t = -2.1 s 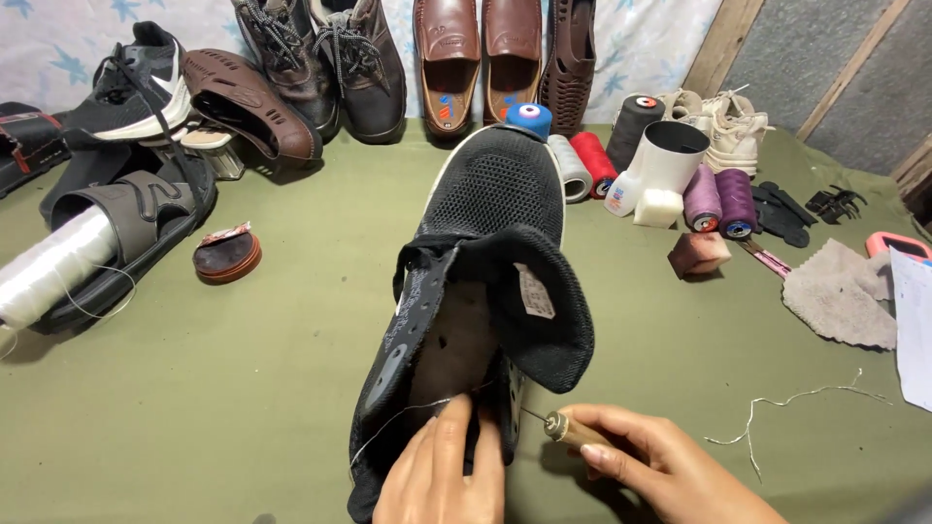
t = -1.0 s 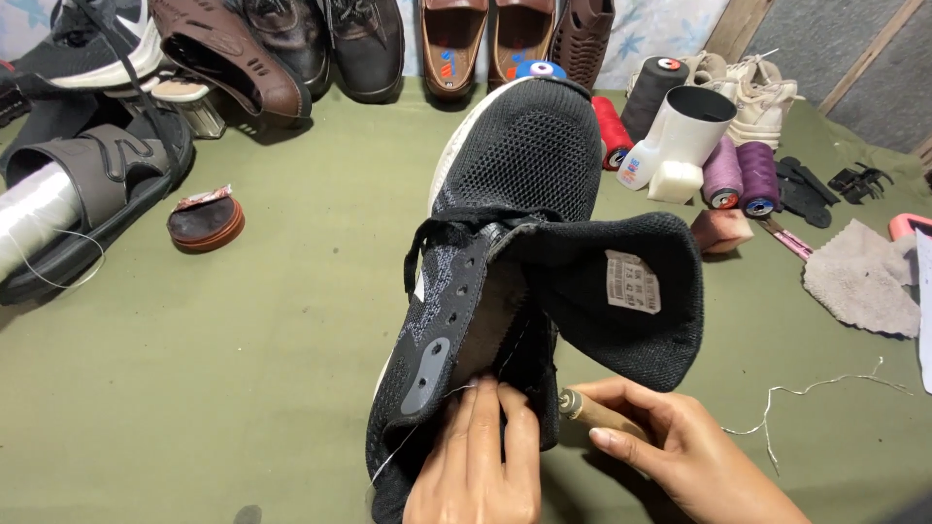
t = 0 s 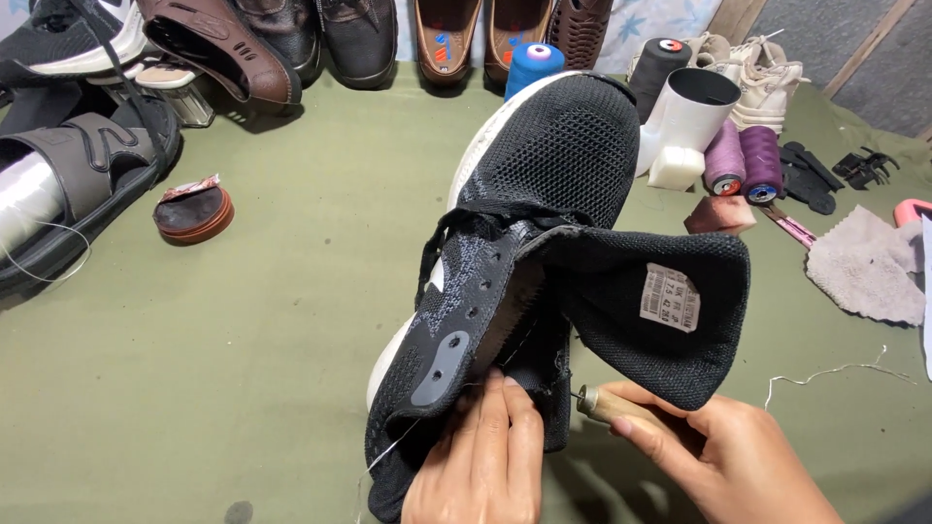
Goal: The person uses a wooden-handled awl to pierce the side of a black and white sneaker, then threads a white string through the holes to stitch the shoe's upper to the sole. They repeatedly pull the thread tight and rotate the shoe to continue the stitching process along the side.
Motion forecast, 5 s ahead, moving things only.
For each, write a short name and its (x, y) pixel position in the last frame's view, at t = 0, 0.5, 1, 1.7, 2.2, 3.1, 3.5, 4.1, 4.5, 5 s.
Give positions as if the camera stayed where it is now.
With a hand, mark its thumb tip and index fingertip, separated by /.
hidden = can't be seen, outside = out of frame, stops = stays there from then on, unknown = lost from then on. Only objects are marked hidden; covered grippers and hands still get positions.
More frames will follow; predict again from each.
black and white sneaker: (510, 277) (510, 278) (501, 276) (496, 240) (502, 252) (498, 240) (490, 251) (499, 290) stops
wooden-handled awl: (612, 409) (625, 426) (601, 415) (530, 354) (523, 358) (560, 362) (662, 357) (655, 373) (648, 368) (641, 368)
white stitching thread: (408, 432) (417, 421) (422, 404) (452, 379) (457, 377) (456, 355) (524, 283) (529, 333) stops
left hand: (504, 401)/(509, 383) (505, 389)/(505, 378) (497, 386)/(505, 381) (437, 310)/(473, 281) (444, 310)/(435, 277) (447, 286)/(478, 285) (474, 297)/(439, 272) (501, 336)/(488, 306) stops
right hand: (624, 423)/(602, 401) (602, 429)/(609, 415) (619, 393)/(593, 413) (532, 379)/(527, 335) (526, 391)/(529, 342) (560, 378)/(550, 338) (647, 365)/(665, 345) (656, 364)/(652, 369) (659, 359)/(653, 369) (653, 354)/(647, 372)

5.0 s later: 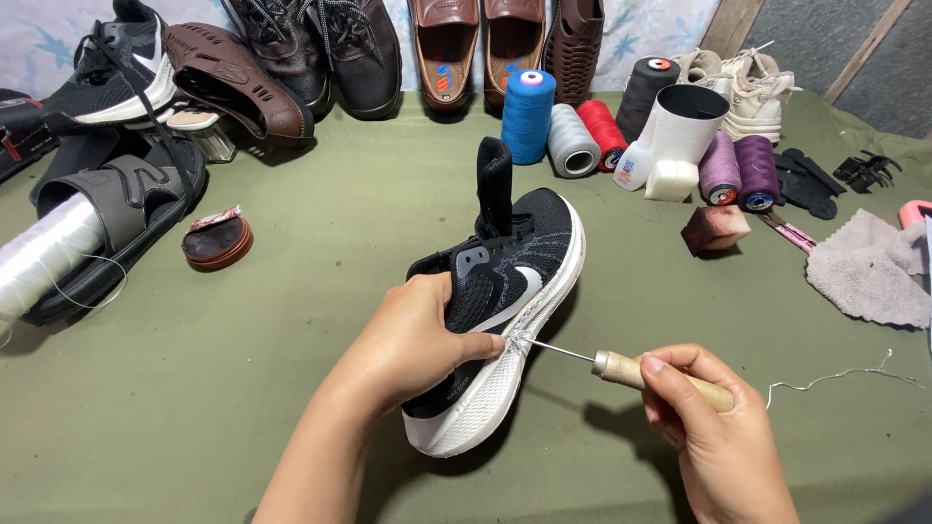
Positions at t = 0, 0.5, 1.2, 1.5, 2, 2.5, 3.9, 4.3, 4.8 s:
black and white sneaker: (495, 303) (499, 305) (469, 293) (478, 318) (479, 321) (470, 320) stops
wooden-handled awl: (635, 374) (632, 374) (712, 329) (673, 347) (637, 358) stops
white stitching thread: (518, 342) (519, 343) (558, 322) (558, 322) (538, 316) (521, 310) hidden hidden hidden
left hand: (498, 347)/(484, 321) (502, 351)/(486, 326) (485, 318)/(469, 290) (495, 335)/(499, 316) (428, 381)/(442, 366) (493, 366)/(505, 325) (481, 375)/(509, 352) (474, 374)/(502, 375) (471, 382)/(504, 384)
right hand: (648, 360)/(644, 378) (650, 359)/(644, 376) (715, 344)/(719, 324) (677, 369)/(680, 335) (539, 299)/(504, 260) (519, 316)/(507, 283) (520, 336)/(512, 320) (518, 335)/(511, 326) (517, 337)/(511, 329)

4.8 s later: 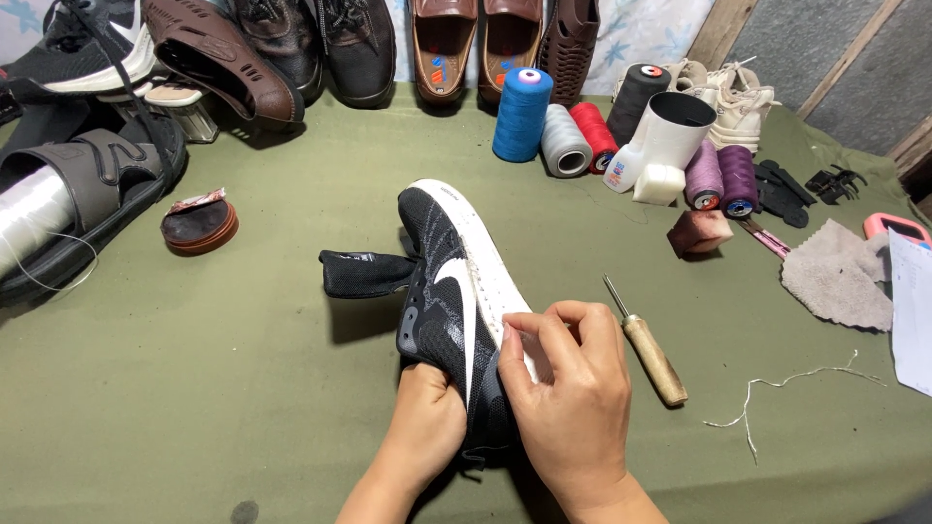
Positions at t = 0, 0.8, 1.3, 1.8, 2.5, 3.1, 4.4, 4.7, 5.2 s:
black and white sneaker: (460, 313) (457, 312) (453, 316) (462, 309) (483, 272) (468, 287) (464, 268) stops
wooden-handled awl: (650, 349) (650, 349) (650, 349) (650, 349) (650, 349) (650, 349) (537, 366) (526, 362) (515, 364)
white stitching thread: hidden hidden (397, 397) (369, 393) (369, 393) (369, 393) (454, 310) stops
left hand: (464, 374)/(497, 377) (446, 385)/(454, 396) (345, 411)/(356, 396) (495, 342)/(489, 309) (474, 301)/(452, 292) (435, 329)/(414, 308) (429, 273)/(430, 275) stops
right hand: (517, 330)/(512, 321) (514, 332)/(508, 325) (512, 329)/(510, 317) (516, 329)/(513, 318) (490, 354)/(491, 310) (612, 365)/(605, 341) (529, 377)/(526, 361) (520, 371)/(514, 355) (507, 377)/(491, 342)

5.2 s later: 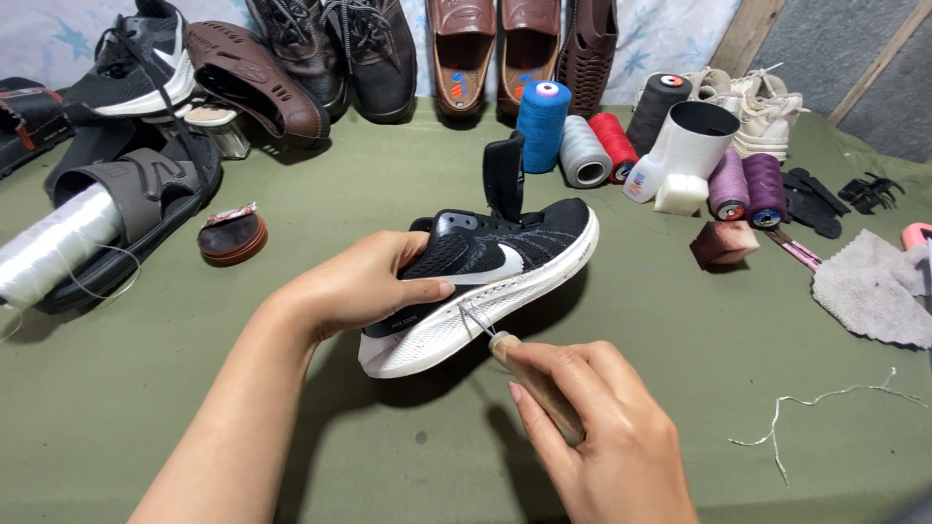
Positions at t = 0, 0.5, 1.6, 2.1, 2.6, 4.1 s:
wooden-handled awl: (530, 376) (501, 374) (498, 359) (497, 359) (493, 354) (516, 352)
left hand: (451, 289)/(455, 286) (450, 291)/(454, 288) (467, 307)/(450, 297) (471, 312)/(443, 307) (473, 309)/(457, 303) (469, 321)/(452, 286)
right hand: (525, 388)/(509, 353) (486, 380)/(495, 352) (498, 379)/(502, 359) (501, 362)/(517, 363) (497, 370)/(500, 366) (528, 373)/(524, 356)

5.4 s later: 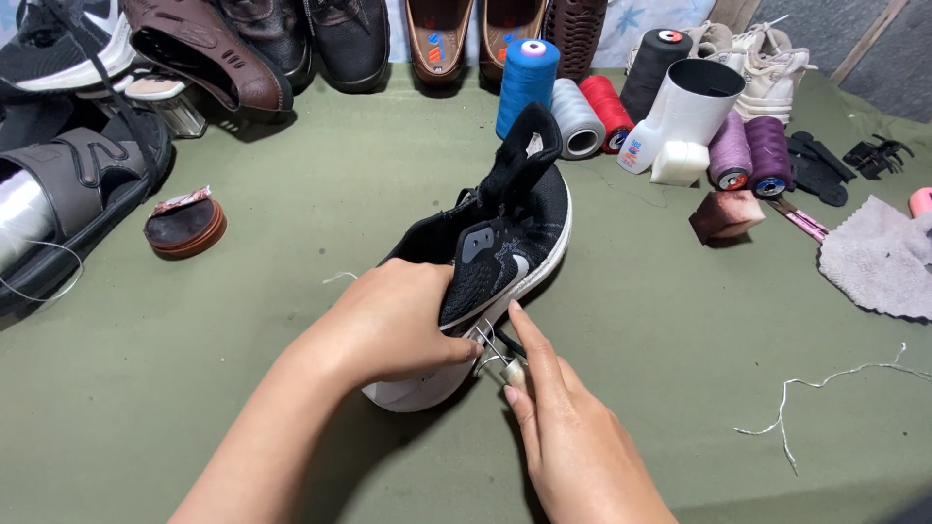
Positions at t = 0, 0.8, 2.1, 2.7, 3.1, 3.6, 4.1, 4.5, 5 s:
black and white sneaker: (488, 265) (488, 262) (482, 265) (482, 265) (499, 277) (494, 215) (502, 221) (504, 227) (508, 228)
wooden-handled awl: (514, 374) (516, 372) (511, 372) (524, 382) (548, 416) (519, 352) (526, 357) (536, 368) (528, 358)
white stitching thread: (488, 354) (495, 352) (344, 286) (497, 359) (350, 379) (356, 279) (369, 286) (366, 281) (485, 346)
left hand: (472, 350)/(443, 320) (464, 354)/(461, 323) (485, 363)/(456, 321) (440, 352)/(453, 351) (459, 388)/(476, 378) (445, 300)/(460, 341) (467, 305)/(472, 326) (460, 303)/(461, 343) (443, 324)/(456, 325)
right hand: (514, 393)/(513, 307) (521, 385)/(505, 310) (520, 386)/(494, 339) (527, 386)/(505, 343) (540, 418)/(530, 406) (525, 333)/(501, 334) (527, 336)/(525, 363) (524, 329)/(532, 355) (530, 335)/(497, 325)

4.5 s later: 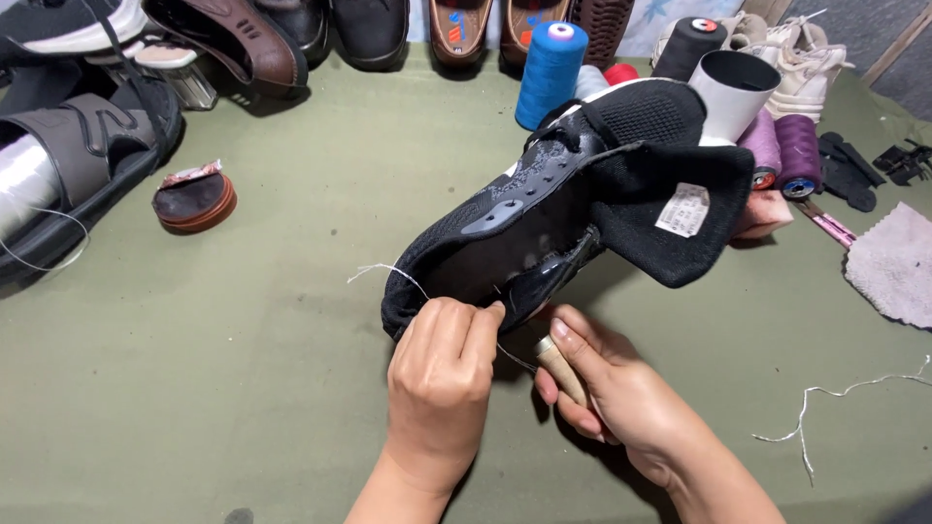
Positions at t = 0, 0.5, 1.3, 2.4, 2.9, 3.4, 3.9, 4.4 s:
black and white sneaker: (536, 218) (535, 219) (541, 229) (546, 241) (554, 255) (548, 243) (548, 242) (558, 254)
wooden-handled awl: (558, 367) (548, 355) (550, 355) (534, 359) (550, 365) (545, 366) (558, 360) (564, 365)
white stitching thread: (387, 268) (506, 341) (513, 347) stops
left hand: (485, 296)/(485, 337) (461, 316)/(477, 318) (438, 294)/(466, 299) (480, 305)/(476, 280) (476, 310)/(478, 288) (481, 308)/(472, 290) (498, 315)/(479, 287) (476, 298)/(467, 298)
right hand: (547, 326)/(553, 352) (552, 332)/(517, 320) (559, 340)/(513, 313) (539, 375)/(524, 314) (555, 372)/(523, 326) (539, 371)/(533, 321) (560, 353)/(523, 332) (560, 367)/(533, 340)

